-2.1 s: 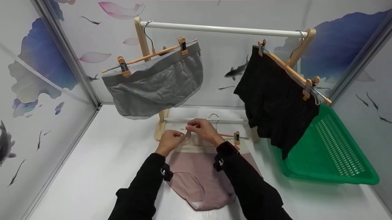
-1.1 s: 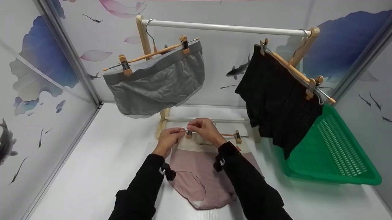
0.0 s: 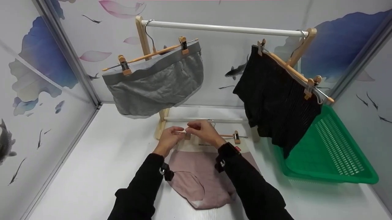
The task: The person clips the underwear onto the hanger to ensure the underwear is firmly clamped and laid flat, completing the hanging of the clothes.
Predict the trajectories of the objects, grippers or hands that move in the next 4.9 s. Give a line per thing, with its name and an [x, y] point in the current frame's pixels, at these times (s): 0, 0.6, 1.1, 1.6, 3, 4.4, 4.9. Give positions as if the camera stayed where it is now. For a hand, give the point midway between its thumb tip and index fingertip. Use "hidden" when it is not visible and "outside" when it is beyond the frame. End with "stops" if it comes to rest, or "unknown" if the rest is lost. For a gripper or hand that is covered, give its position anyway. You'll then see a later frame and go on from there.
left hand: [188, 133] [188, 133] [200, 129] [220, 131] [238, 138] [240, 133] [239, 130]
right hand: [190, 128] [196, 128] [218, 121] [241, 133] [245, 147] [245, 138] [243, 137]

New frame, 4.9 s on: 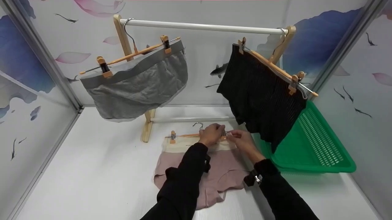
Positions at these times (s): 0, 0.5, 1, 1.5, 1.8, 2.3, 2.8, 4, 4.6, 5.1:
left hand: [226, 128] [226, 126] [225, 123] [225, 121] [225, 122] [225, 125] [225, 125] [208, 129] [198, 137] [198, 140]
right hand: [230, 135] [231, 140] [228, 137] [228, 136] [230, 134] [231, 134] [233, 134] [225, 132] [222, 139] [224, 136]

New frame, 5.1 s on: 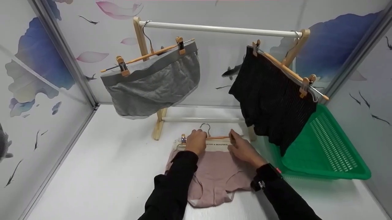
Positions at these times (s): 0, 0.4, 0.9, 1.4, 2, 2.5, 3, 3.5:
pink underwear with cream waistband: [210, 169] [212, 168] [216, 153] [224, 138] [238, 119] [231, 107] [229, 102] hidden
wooden clip hanger: [208, 137] [210, 134] [215, 119] [221, 103] [233, 85] [235, 66] [231, 60] hidden
left hand: [207, 140] [208, 135] [213, 119] [220, 102] [225, 91] [234, 69] [232, 58] unknown
right hand: [233, 137] [240, 130] [240, 125] [248, 114] [254, 102] [252, 85] [241, 73] unknown

